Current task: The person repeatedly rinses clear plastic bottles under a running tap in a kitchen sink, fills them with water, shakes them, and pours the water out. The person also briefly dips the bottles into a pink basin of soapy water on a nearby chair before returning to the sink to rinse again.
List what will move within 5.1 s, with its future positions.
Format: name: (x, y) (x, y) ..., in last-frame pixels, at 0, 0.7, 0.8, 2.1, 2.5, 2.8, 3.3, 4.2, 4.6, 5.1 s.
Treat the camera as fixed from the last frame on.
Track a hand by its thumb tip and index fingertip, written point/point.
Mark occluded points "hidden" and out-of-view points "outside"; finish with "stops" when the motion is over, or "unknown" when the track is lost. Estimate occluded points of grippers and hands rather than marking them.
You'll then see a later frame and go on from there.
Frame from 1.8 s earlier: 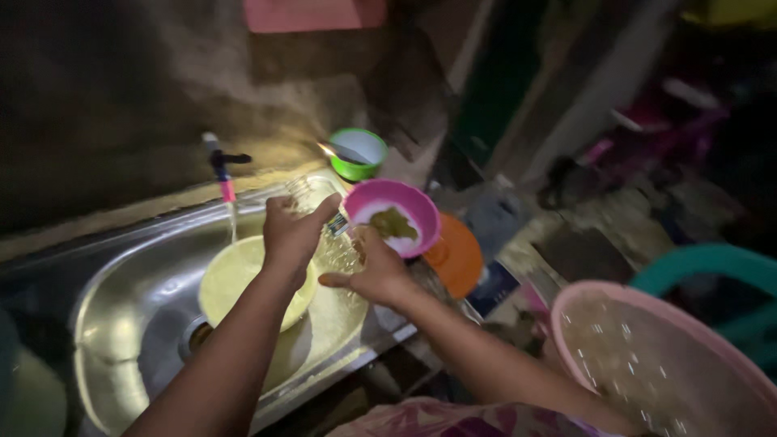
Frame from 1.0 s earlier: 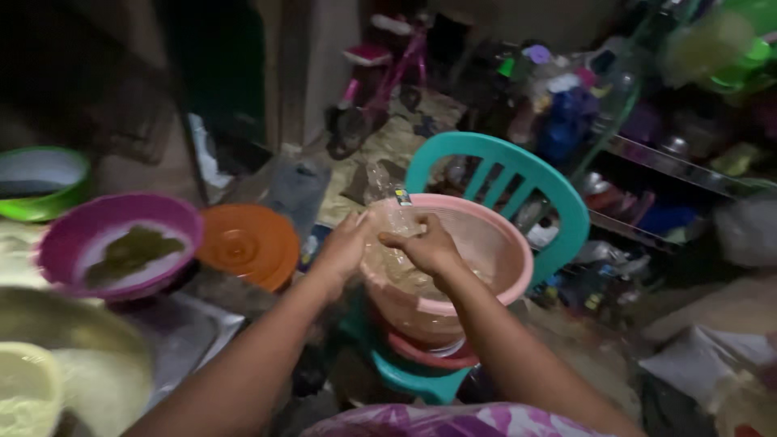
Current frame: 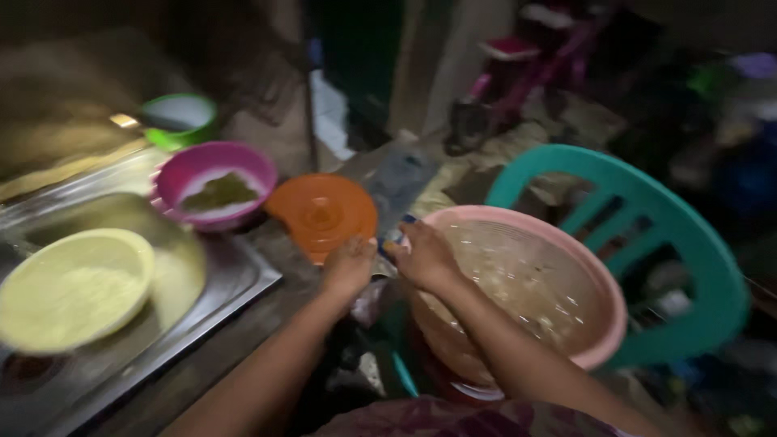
clear plastic bottle: hidden hidden hidden hidden outside outside outside outside (53, 232) (84, 223)
left hand: (376, 236)/(368, 237) (80, 309)/(59, 300) (29, 317)/(6, 304) outside outside outside outside (2, 239)/(14, 254) (59, 242)/(71, 253) (83, 214)/(101, 227)
right hand: (389, 247)/(400, 224) (96, 324)/(97, 289) (55, 324)/(53, 285) outside outside outside outside outside/(32, 222) (66, 224)/(91, 210) (93, 214)/(115, 206)

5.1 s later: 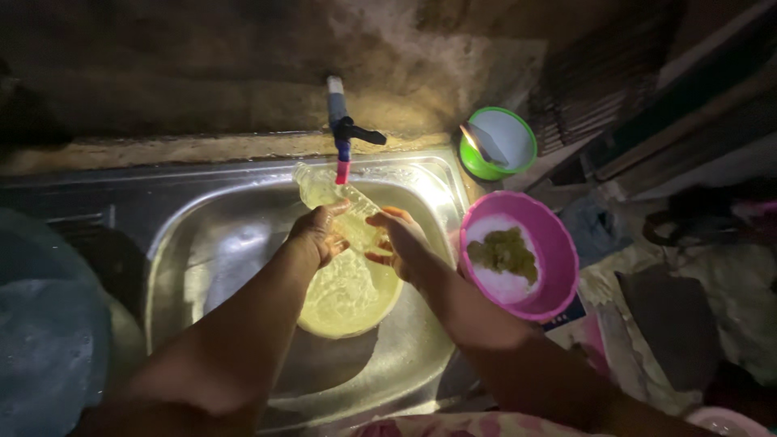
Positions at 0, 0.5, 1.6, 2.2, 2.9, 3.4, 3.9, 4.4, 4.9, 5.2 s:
clear plastic bottle: (344, 211) (354, 249) (350, 254) (349, 254) (309, 229) (322, 213) (345, 238) (342, 239) (345, 246) (345, 248)
left hand: (346, 200)/(342, 208) (361, 214)/(340, 207) (363, 226)/(338, 203) (361, 226)/(336, 204) (262, 211)/(272, 226) (297, 191)/(302, 204) (323, 183)/(339, 206) (332, 185)/(329, 201) (317, 212)/(340, 225) (319, 209)/(341, 220)
right hand: (369, 221)/(379, 210) (367, 291)/(370, 267) (358, 302)/(365, 270) (358, 299)/(363, 269) (337, 196)/(346, 208) (354, 200)/(356, 197) (358, 229)/(368, 228) (346, 180)/(346, 192) (336, 209)/(341, 205) (337, 205)/(340, 204)

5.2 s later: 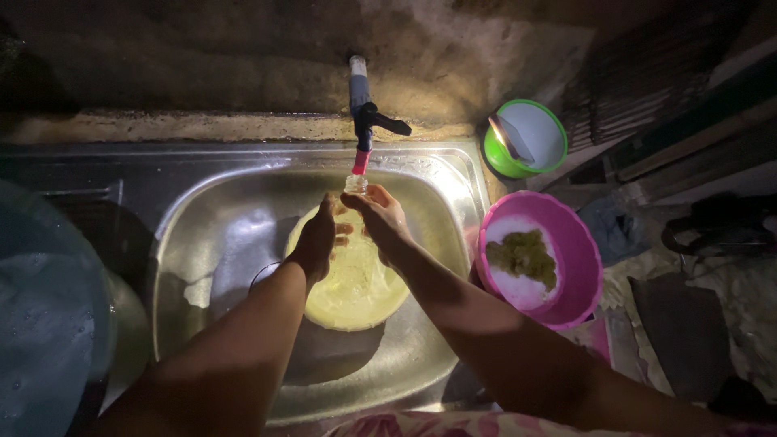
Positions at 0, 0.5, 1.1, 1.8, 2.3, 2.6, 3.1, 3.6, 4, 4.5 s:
clear plastic bottle: (352, 240) (351, 243) (350, 244) (350, 243) (348, 245) (347, 246) (348, 244) (349, 245) (344, 254) (329, 251)
left hand: (326, 196)/(348, 209) (327, 196)/(348, 209) (326, 195)/(348, 209) (326, 197)/(346, 210) (326, 199)/(344, 211) (325, 195)/(344, 204) (325, 195)/(344, 207) (326, 195)/(346, 204) (322, 200)/(344, 215) (339, 228)/(310, 187)
right hand: (347, 195)/(350, 193) (347, 196)/(350, 196) (345, 196)/(350, 196) (345, 196)/(348, 197) (344, 198)/(348, 198) (344, 198)/(348, 196) (344, 198)/(348, 196) (345, 198)/(350, 197) (341, 200)/(348, 196) (383, 207)/(358, 236)

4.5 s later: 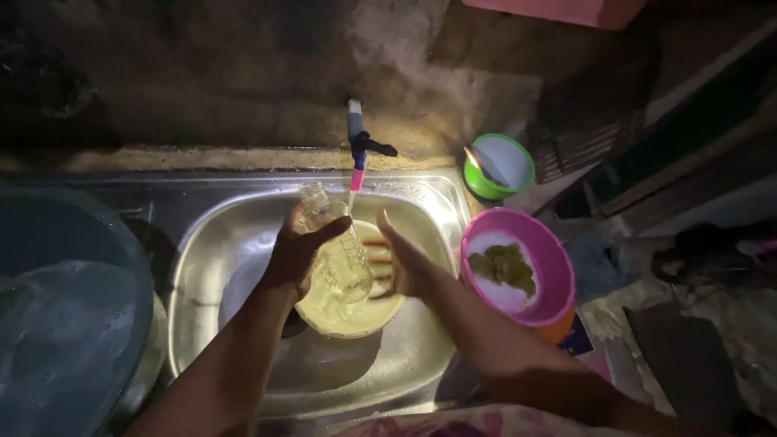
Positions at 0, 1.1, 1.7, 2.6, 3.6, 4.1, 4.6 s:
clear plastic bottle: (338, 245) (353, 261) (317, 267) (313, 243) (319, 236) (322, 238) (315, 248)
left hand: (346, 222)/(322, 196) (344, 212)/(343, 195) (298, 291)/(305, 282) (256, 248)/(275, 244) (278, 254)/(278, 235) (267, 188)/(253, 171) (247, 235)/(255, 245)
right hand: (382, 214)/(362, 243) (386, 265)/(364, 263) (351, 248)/(356, 197) (359, 207)/(373, 190) (362, 201)/(378, 181) (384, 222)/(345, 260) (362, 212)/(369, 197)

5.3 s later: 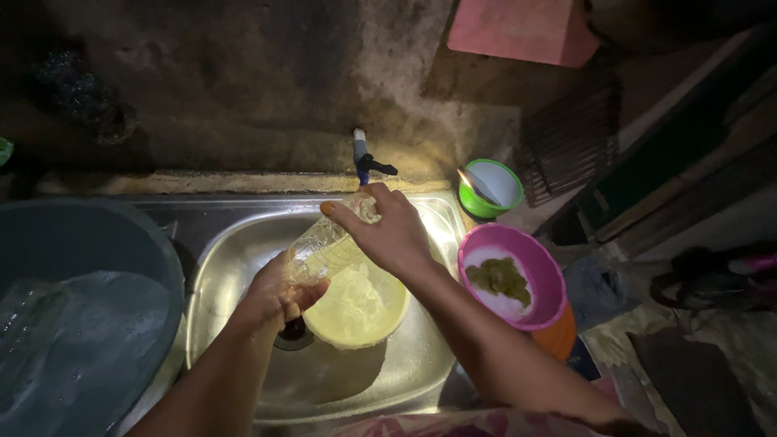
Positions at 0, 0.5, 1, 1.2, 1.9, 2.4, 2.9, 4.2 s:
clear plastic bottle: (330, 243) (333, 251) (329, 222) (341, 224) (365, 260) (365, 256) (357, 271) (334, 262)
left hand: (294, 246)/(316, 257) (279, 245)/(293, 260) (290, 220)/(290, 223) (306, 210)/(306, 218) (370, 227)/(359, 221) (371, 222)/(369, 218) (336, 229)/(339, 239) (272, 246)/(311, 247)
right hand: (325, 211)/(363, 188) (366, 220)/(372, 222) (364, 209)/(368, 214) (378, 209)/(380, 215) (380, 287)/(372, 272) (379, 284)/(371, 268) (373, 255)/(370, 261) (310, 323)/(331, 253)

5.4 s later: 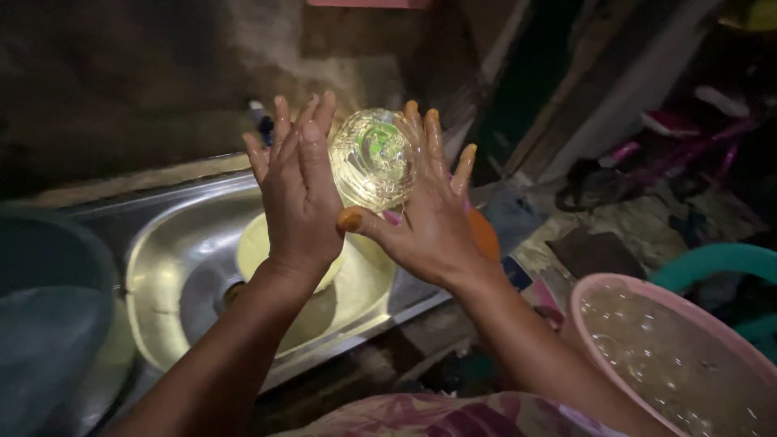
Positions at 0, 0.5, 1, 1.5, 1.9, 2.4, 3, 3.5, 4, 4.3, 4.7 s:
clear plastic bottle: (374, 160) (658, 190) outside outside outside outside hidden hidden hidden hidden hidden
left hand: (311, 132)/(331, 96) (609, 159)/(607, 133) (764, 230)/(752, 220) outside outside outside outside/(759, 306) (658, 276)/(626, 236) (459, 256)/(424, 225) (352, 256)/(315, 229) (224, 273)/(172, 252)
right hand: (342, 228)/(400, 120) (608, 245)/(654, 160) (766, 295)/outside outside outside outside outside (675, 280)/(674, 246) (470, 256)/(464, 221) (360, 252)/(358, 216) (235, 264)/(227, 226)

